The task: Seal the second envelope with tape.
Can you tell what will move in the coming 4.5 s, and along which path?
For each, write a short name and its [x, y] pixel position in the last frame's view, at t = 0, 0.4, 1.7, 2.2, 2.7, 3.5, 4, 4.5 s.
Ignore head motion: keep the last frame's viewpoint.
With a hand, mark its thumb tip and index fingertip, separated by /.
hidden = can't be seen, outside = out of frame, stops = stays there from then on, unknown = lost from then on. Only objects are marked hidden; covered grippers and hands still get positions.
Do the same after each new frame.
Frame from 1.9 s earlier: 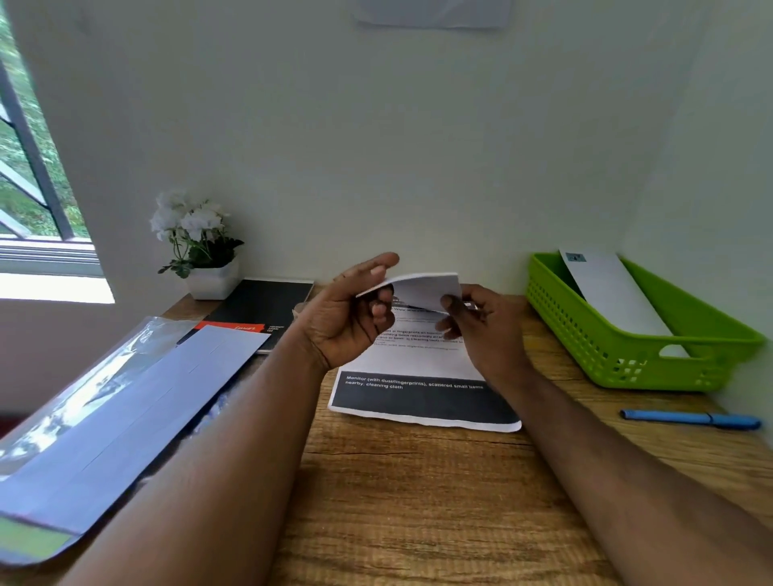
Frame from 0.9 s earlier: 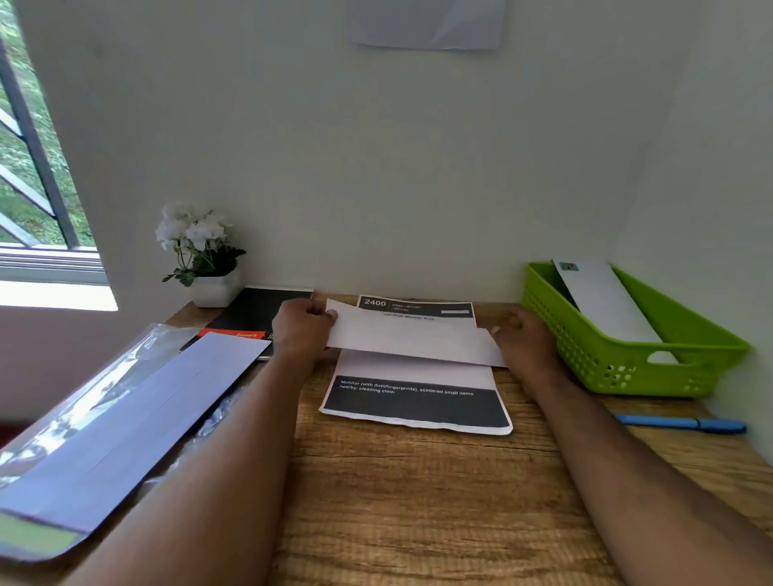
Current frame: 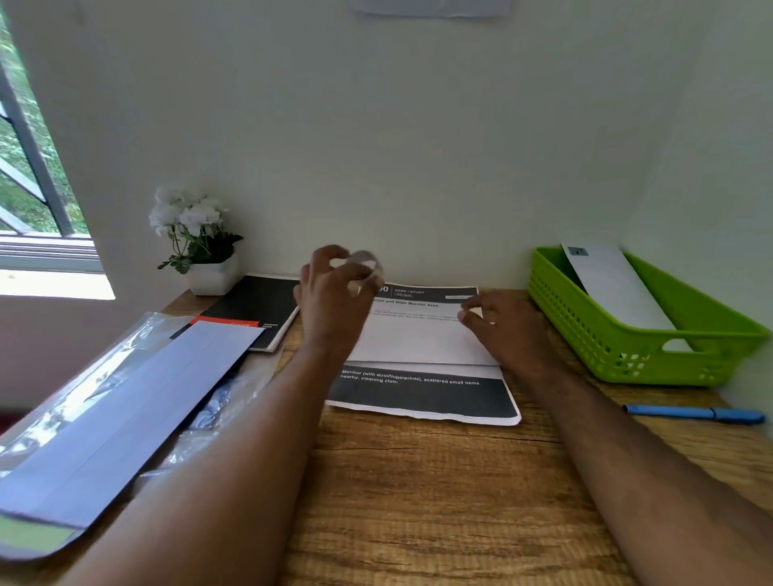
small patterned tape roll: [364, 269] [423, 303] [433, 311] [434, 316] [433, 313] [427, 316] stops
left hand: [377, 277]/[371, 272] [416, 272]/[434, 299] [435, 326]/[438, 312] [433, 332]/[436, 320] [431, 333]/[434, 320] [419, 323]/[428, 317] [429, 319]/[429, 317] [431, 322]/[429, 318]
right hand: [458, 310]/[459, 304] [430, 314]/[434, 281] [440, 307]/[437, 288] [449, 303]/[439, 295] [434, 320]/[435, 293] [440, 309]/[435, 294] [440, 309]/[438, 308] [435, 315]/[432, 301]

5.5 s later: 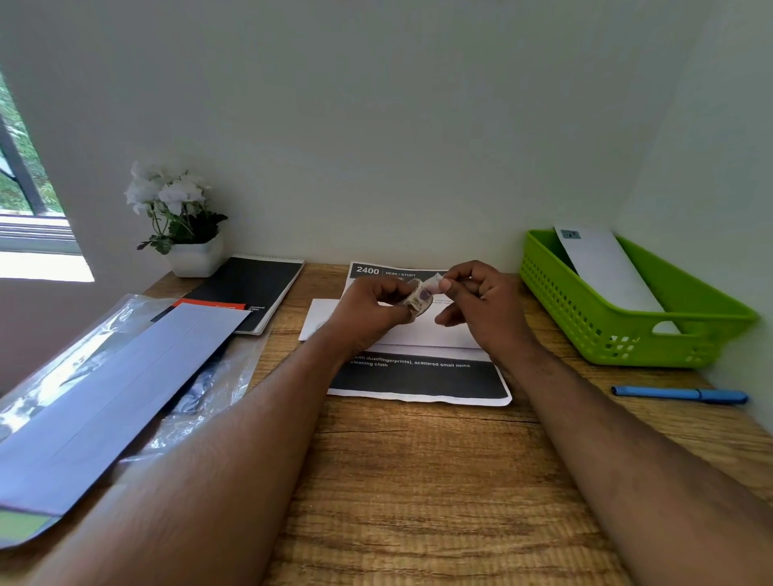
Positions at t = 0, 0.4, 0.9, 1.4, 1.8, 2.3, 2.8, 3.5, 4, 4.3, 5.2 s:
small patterned tape roll: [418, 300] [359, 277] [324, 284] stops
small piece of floral tape: [434, 283] [459, 271] [449, 284] [433, 285] [433, 291] [451, 292] [487, 303] [485, 312] stops
left hand: [415, 312]/[424, 296] [364, 277]/[367, 279] [425, 294]/[408, 264] [438, 291]/[435, 293] [428, 297]/[425, 309] [432, 303]/[428, 306] [467, 300]/[466, 291] [469, 318]/[480, 309] [468, 317]/[481, 313] [472, 313]/[485, 311] [471, 317]/[464, 304]
right hand: [442, 281]/[444, 281] [462, 267]/[468, 270] [444, 275]/[456, 285] [432, 272]/[436, 286] [444, 281]/[442, 286] [455, 290]/[476, 284] [485, 307]/[502, 284] [483, 314]/[494, 292] [482, 316]/[489, 294] [482, 318]/[489, 292] [479, 313]/[476, 305]

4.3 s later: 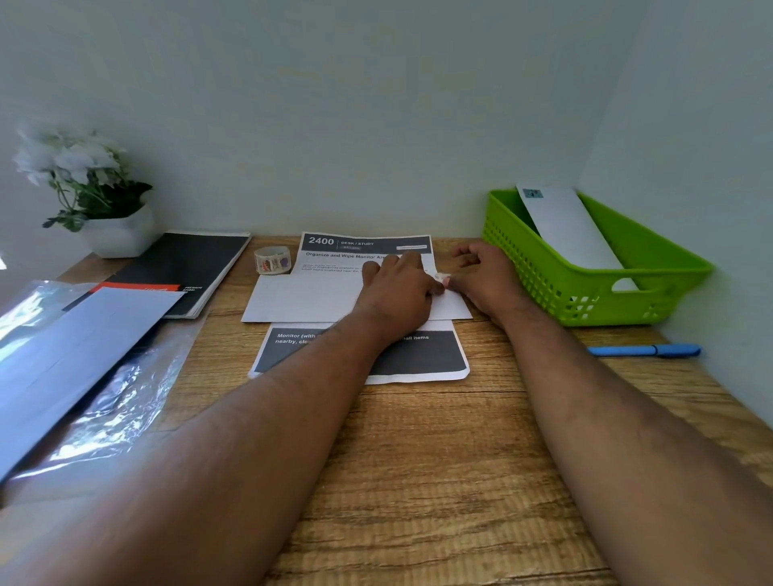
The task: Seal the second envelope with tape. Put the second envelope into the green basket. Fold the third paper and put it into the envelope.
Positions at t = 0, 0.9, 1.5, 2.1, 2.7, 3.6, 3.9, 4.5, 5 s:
white sealed envelope: [355, 298] [355, 298] [355, 287] [386, 139] [580, 39] [579, 218] [566, 230] [559, 222] [566, 235]
small piece of floral tape: [443, 280] [443, 284] [446, 259] [420, 21] outside [547, 162] [534, 183] [531, 190] [529, 190]
left hand: [431, 281]/[445, 278] [431, 286]/[424, 273] [403, 253]/[394, 238] [355, 73]/[357, 76] [453, 147]/[458, 124] [540, 235]/[518, 226] [542, 236]/[517, 226] [541, 238]/[517, 228] [493, 209]/[472, 186]
right hand: [443, 286]/[449, 259] [440, 281]/[437, 273] [437, 264]/[438, 257] [414, 210]/[421, 192] [589, 115]/[599, 92] [627, 226]/[620, 207] [555, 227]/[586, 199] [542, 258]/[551, 226] [524, 178]/[532, 165]

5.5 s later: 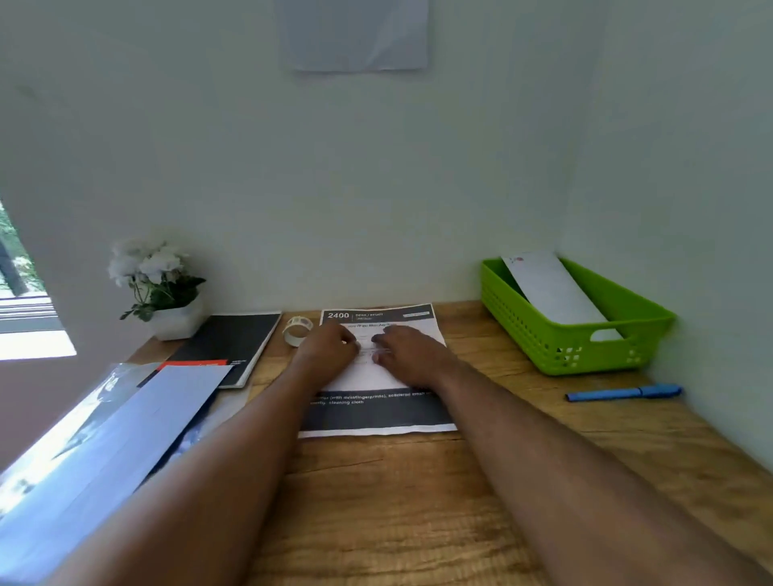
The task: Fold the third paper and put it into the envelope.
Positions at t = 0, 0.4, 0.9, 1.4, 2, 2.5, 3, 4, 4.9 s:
small patterned tape roll: [298, 331] [279, 328] stops
printed paper sheet with dark bands: [377, 362] [379, 368] [388, 385] [393, 376] [391, 382] [390, 381] [401, 381] [397, 393] [396, 329]
left hand: [357, 344]/[357, 344] [350, 336]/[339, 340] [337, 340]/[328, 308] [336, 335]/[353, 327] [366, 343]/[361, 333] [377, 346]/[379, 330] [364, 342]/[371, 336] [380, 345]/[376, 334] [369, 310]/[375, 309]
right hand: [375, 353]/[377, 342] [376, 359]/[376, 343] [382, 364]/[378, 346] [391, 348]/[393, 350] [390, 338]/[395, 329] [382, 345]/[380, 331] [435, 333]/[432, 350] [420, 348]/[407, 330] [420, 314]/[414, 310]

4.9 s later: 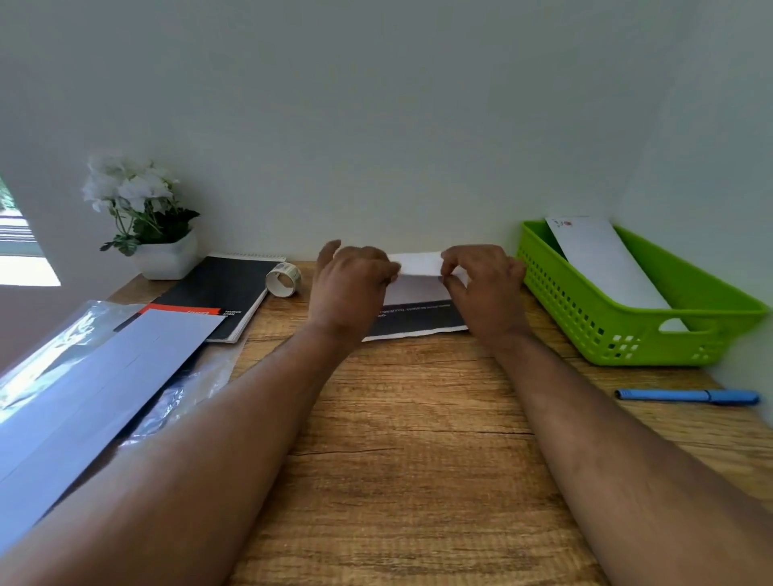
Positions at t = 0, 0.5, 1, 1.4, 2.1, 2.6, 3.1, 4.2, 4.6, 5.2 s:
printed paper sheet with dark bands: [419, 294] [408, 314] [401, 331] [399, 331] [401, 334] [397, 334] [399, 343] [402, 313] [398, 314] [395, 312]
left hand: [388, 268]/[395, 267] [387, 304]/[395, 298] [401, 314]/[398, 304] [399, 311]/[397, 287] [365, 308]/[351, 293] [366, 311]/[368, 287] [381, 312]/[385, 277] [411, 320]/[395, 285] [400, 308]/[387, 287] [391, 312]/[396, 287]
right hand: [447, 279]/[441, 272] [443, 307]/[432, 310] [420, 307]/[420, 308] [403, 310]/[397, 289] [451, 309]/[445, 302] [419, 310]/[421, 298] [406, 331]/[405, 286] [427, 309]/[409, 291] [411, 305]/[411, 291] [409, 303]/[400, 291]

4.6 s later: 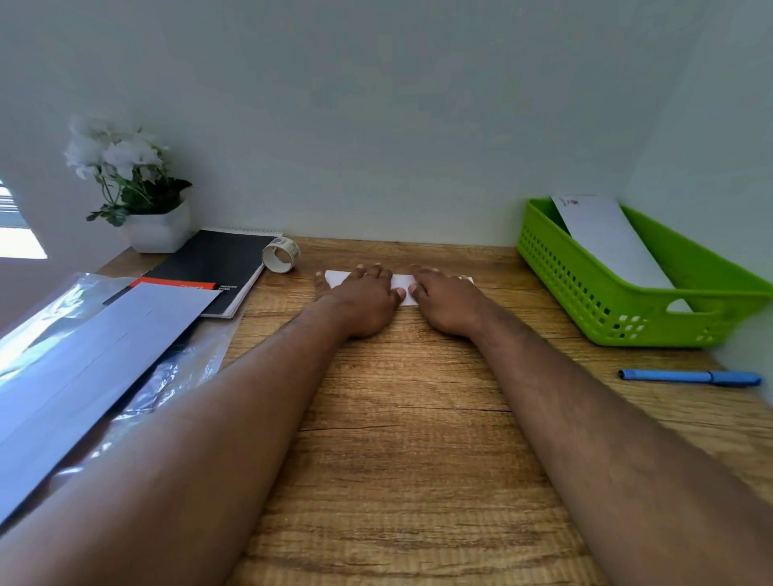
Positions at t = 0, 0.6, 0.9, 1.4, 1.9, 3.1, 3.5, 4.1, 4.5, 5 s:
printed paper sheet with dark bands: [401, 289] [400, 288] [399, 290] [395, 294] [400, 295] [442, 293] stops
white envelope with yellow flap strip: [86, 378] [86, 378] [86, 378] [86, 378] [28, 411] [392, 229] [291, 225] [308, 235] [299, 231] [264, 246]
left hand: [401, 285]/[387, 264] [391, 289]/[397, 264] [391, 289]/[393, 265] [330, 290]/[329, 293] [260, 297]/[197, 291] [415, 298]/[387, 184] [281, 195]/[323, 208] [278, 215]/[331, 223] [283, 207]/[348, 228] [261, 214]/[320, 230]
right hand: [413, 283]/[412, 268] [410, 280]/[401, 268] [412, 283]/[405, 272] [451, 267]/[454, 252] [383, 303]/[382, 285] [437, 219]/[431, 222] [387, 243]/[385, 234] [332, 330]/[330, 282] [341, 300]/[337, 282] [325, 301]/[334, 290]

